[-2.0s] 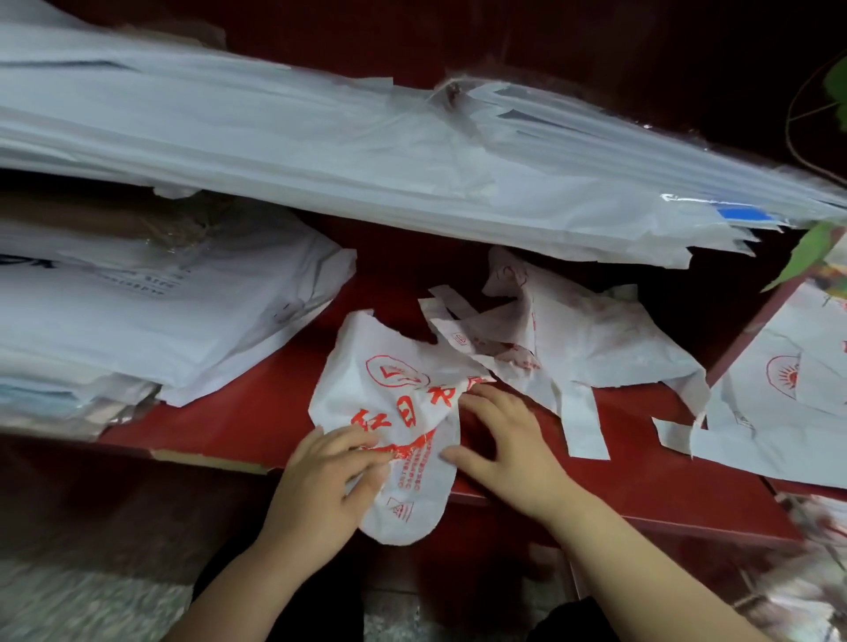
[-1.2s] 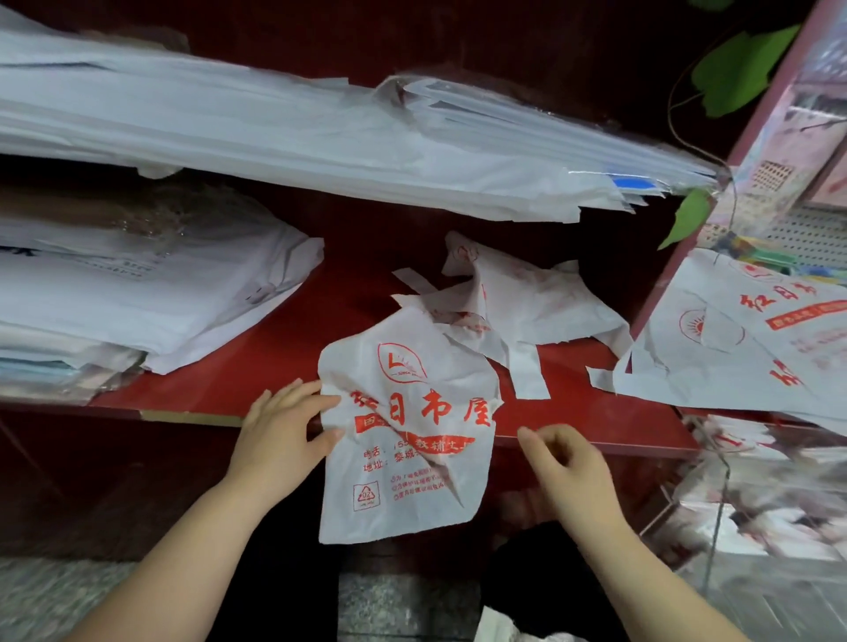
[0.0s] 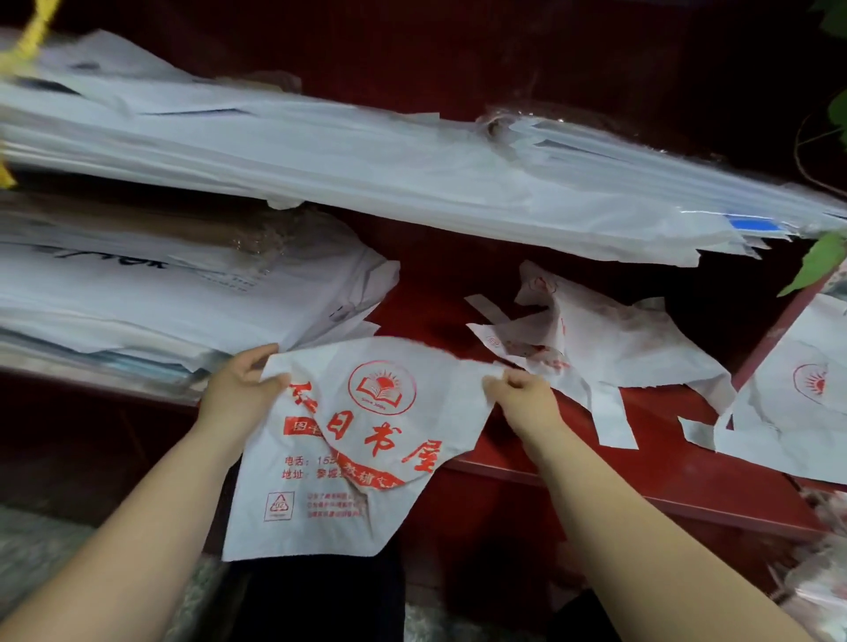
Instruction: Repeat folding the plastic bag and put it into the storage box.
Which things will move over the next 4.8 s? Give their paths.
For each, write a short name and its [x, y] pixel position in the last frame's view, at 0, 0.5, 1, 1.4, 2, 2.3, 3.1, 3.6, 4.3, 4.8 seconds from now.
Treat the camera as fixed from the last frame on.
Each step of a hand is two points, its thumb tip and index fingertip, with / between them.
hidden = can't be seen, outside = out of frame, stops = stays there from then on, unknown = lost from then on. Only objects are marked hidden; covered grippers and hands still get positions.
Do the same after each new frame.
white plastic bag with red print: [355, 443] [454, 447] [501, 419] [492, 456] [504, 475] [512, 495] [547, 477] [523, 480] [505, 442] [521, 483]
left hand: [288, 376]/[281, 343] [381, 364]/[386, 331] [408, 361]/[400, 330] [398, 369]/[384, 345] [408, 429]/[418, 433] [420, 427]/[431, 431] [418, 434]/[427, 437] [437, 398]/[438, 369] [418, 331]/[393, 371] [427, 407]/[437, 391]
right hand: [485, 380]/[505, 396] [636, 346]/[581, 348] [628, 377]/[568, 385] [599, 441]/[590, 457] [603, 458]/[587, 471] [601, 469]/[626, 464] [649, 484]/[621, 457] [652, 466]/[655, 428] [627, 468]/[630, 466] [654, 426]/[657, 474]

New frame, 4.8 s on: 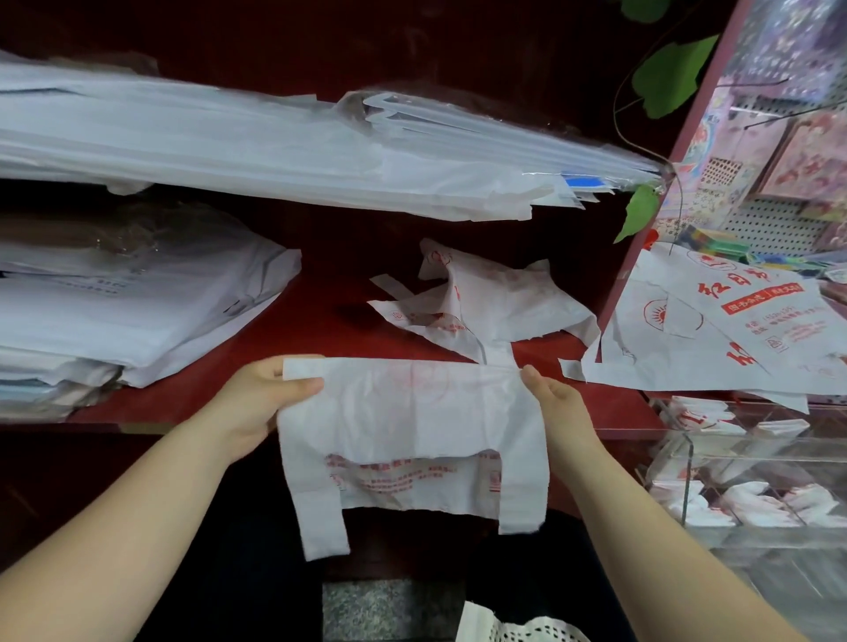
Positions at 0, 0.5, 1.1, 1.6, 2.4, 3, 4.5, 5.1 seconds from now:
white plastic bag with red print: [414, 434] [396, 397] [391, 393] [398, 398] [404, 410] [399, 408] [413, 388] [403, 391]
white plastic bag with red print: [503, 304] [503, 304] [503, 304] [503, 304] [496, 289] [502, 296] stops
left hand: [321, 380]/[327, 363] [313, 317]/[309, 335] [322, 320]/[301, 341] [345, 352]/[329, 320] [369, 367]/[357, 333] [365, 366]/[357, 334] [342, 322]/[351, 310] [329, 334]/[333, 330]
right hand: [524, 364]/[528, 404] [496, 325]/[514, 355] [442, 346]/[458, 338] [441, 360]/[459, 370] [478, 303]/[478, 297] [437, 350]/[435, 334] [501, 330]/[501, 351] [491, 351]/[493, 344]

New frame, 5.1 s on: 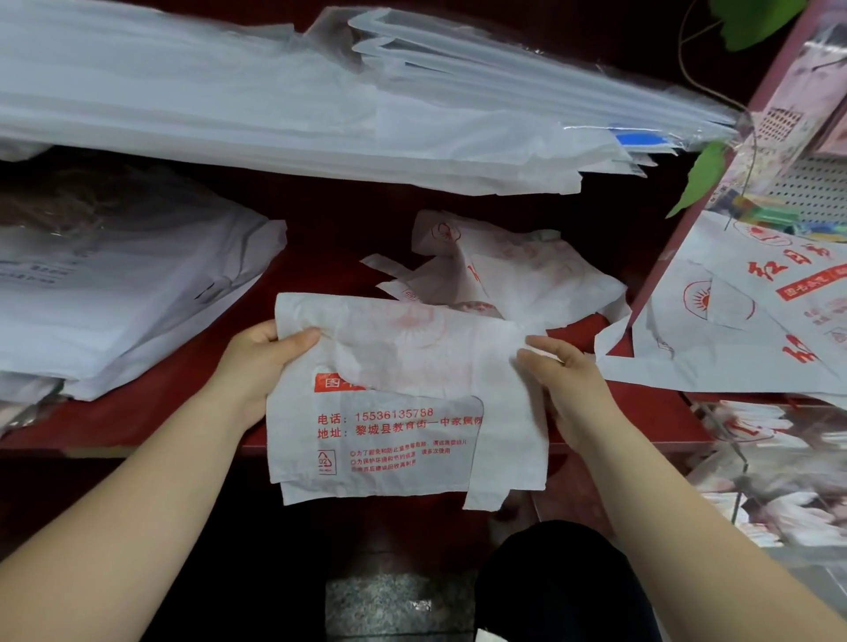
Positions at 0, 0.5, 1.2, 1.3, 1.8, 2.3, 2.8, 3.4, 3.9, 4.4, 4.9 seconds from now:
white plastic bag with red print: [408, 400] [409, 403] [382, 420] [380, 417] [388, 405] [410, 413] [424, 403] stops
left hand: [317, 332]/[321, 327] [322, 345]/[330, 339] [309, 310]/[291, 345] [309, 307]/[296, 337] [312, 511]/[299, 410] [311, 481]/[323, 425] [293, 419]/[312, 413] [313, 368]/[309, 379] [313, 383]/[322, 320] [353, 401]/[378, 355] [351, 392]/[377, 356]
right hand: [512, 351]/[515, 343] [525, 302]/[510, 326] [423, 361]/[427, 334] [417, 367]/[423, 335] [466, 357]/[467, 324] [531, 465]/[504, 411] [543, 417]/[563, 455] [534, 392]/[541, 423] [517, 396]/[543, 350] [448, 378]/[443, 337] [476, 394]/[485, 358]

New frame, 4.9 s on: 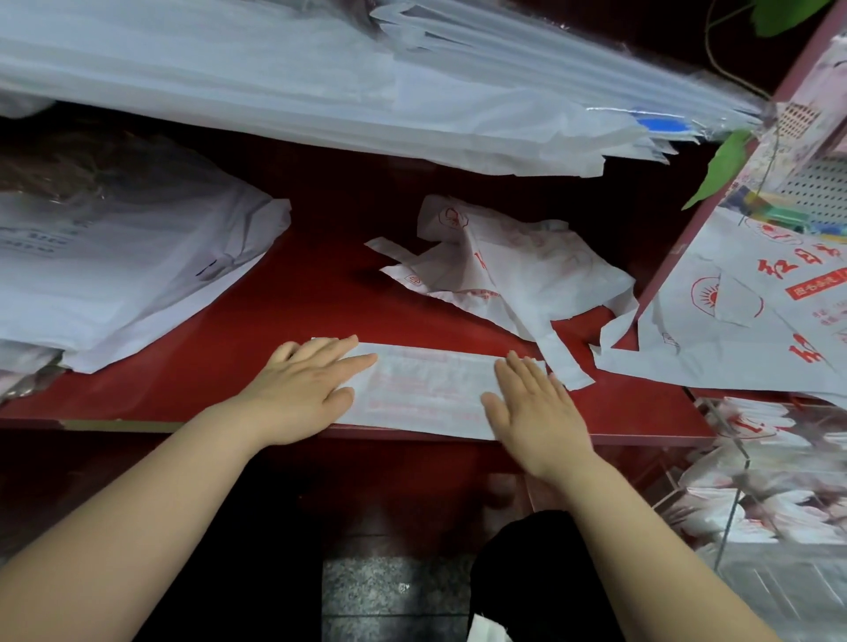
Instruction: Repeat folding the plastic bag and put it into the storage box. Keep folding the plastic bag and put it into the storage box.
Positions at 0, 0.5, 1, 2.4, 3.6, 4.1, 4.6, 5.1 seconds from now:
white plastic bag with red print: [423, 390] [356, 381] [317, 366] [367, 365] [362, 362] [363, 386] [368, 371] [379, 370]
left hand: [354, 375]/[381, 339] [272, 494]/[299, 358] [268, 458]/[285, 418] [325, 435]/[350, 421] [338, 395]/[335, 343] [333, 460]/[346, 406] [333, 379]/[313, 364] [349, 371]/[347, 332]
right hand: [481, 381]/[490, 346] [432, 364]/[419, 356] [376, 450]/[352, 388] [410, 425]/[397, 423] [401, 382]/[403, 353] [383, 475]/[385, 409] [406, 392]/[406, 389] [409, 398]/[403, 371]

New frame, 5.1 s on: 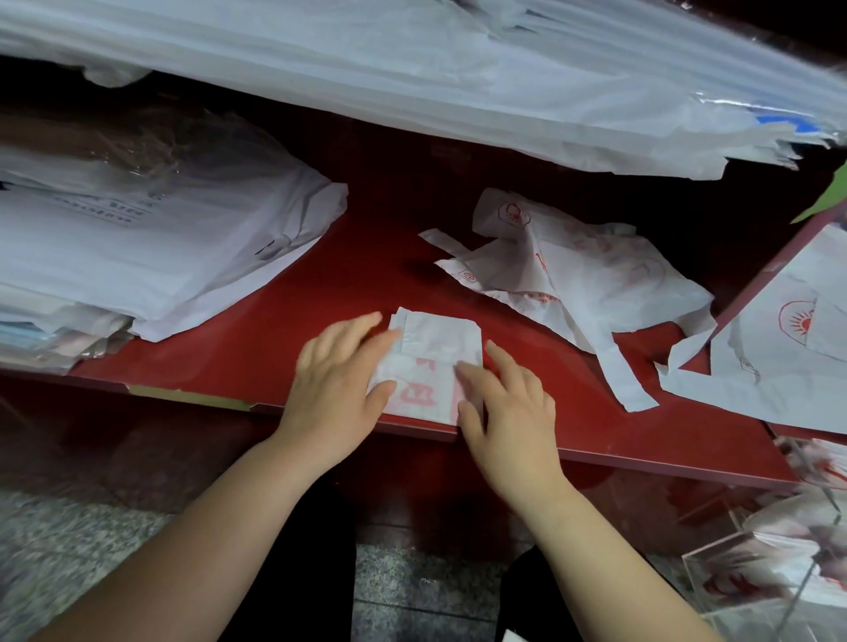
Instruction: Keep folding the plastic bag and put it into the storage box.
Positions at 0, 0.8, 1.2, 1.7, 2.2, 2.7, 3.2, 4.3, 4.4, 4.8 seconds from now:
white plastic bag with red print: [430, 368] [444, 384] [440, 390] [445, 435] [665, 430] outside outside outside stops
left hand: [401, 367]/[402, 326] [399, 365]/[397, 330] [403, 361]/[394, 313] [402, 436]/[436, 419] [641, 421]/[666, 422] outside outside outside outside [549, 384]/[544, 349]
right hand: [460, 401]/[454, 372] [485, 398]/[486, 374] [488, 391]/[491, 353] [490, 467]/[466, 440] [706, 471]/[710, 462] outside outside outside outside [798, 421]/[800, 400]

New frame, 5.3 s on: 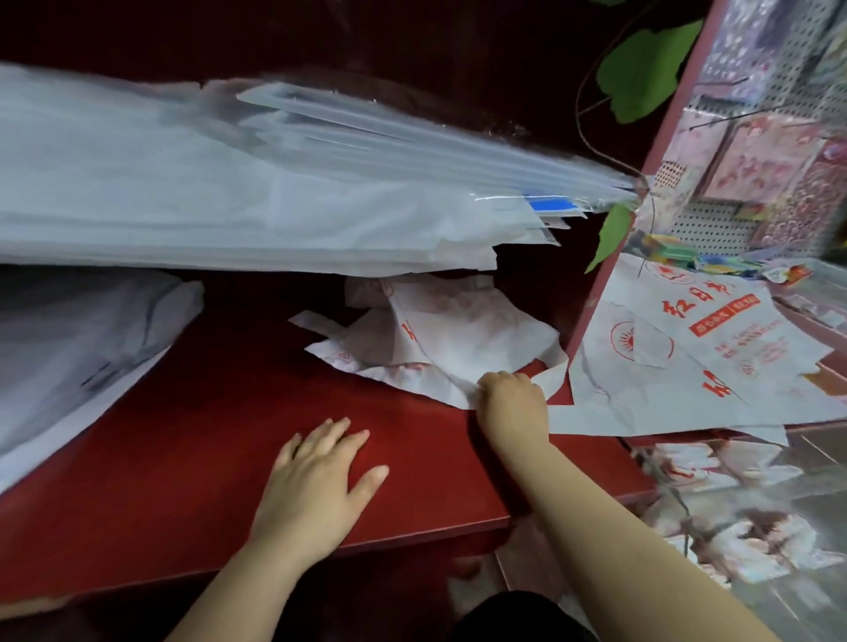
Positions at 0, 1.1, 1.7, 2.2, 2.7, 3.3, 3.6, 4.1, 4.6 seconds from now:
white plastic bag with red print: [457, 338] [434, 419] [309, 458] [265, 483] [289, 513] [337, 524] [348, 514] [383, 436] [392, 459]
left hand: [378, 471]/[371, 401] [352, 515]/[361, 456] [345, 634]/[319, 571] [383, 508]/[376, 464] [210, 422]/[168, 394] [219, 470]/[190, 475] [214, 440]/[211, 448] [189, 408]/[202, 418] [223, 366]/[221, 365]
right hand: [495, 386]/[487, 396] [492, 532]/[456, 537] [502, 487]/[473, 485] [431, 451]/[458, 416] [399, 468]/[422, 427] [452, 439]/[461, 453] [462, 436]/[450, 449] [532, 404]/[518, 406] [561, 398]/[565, 400]

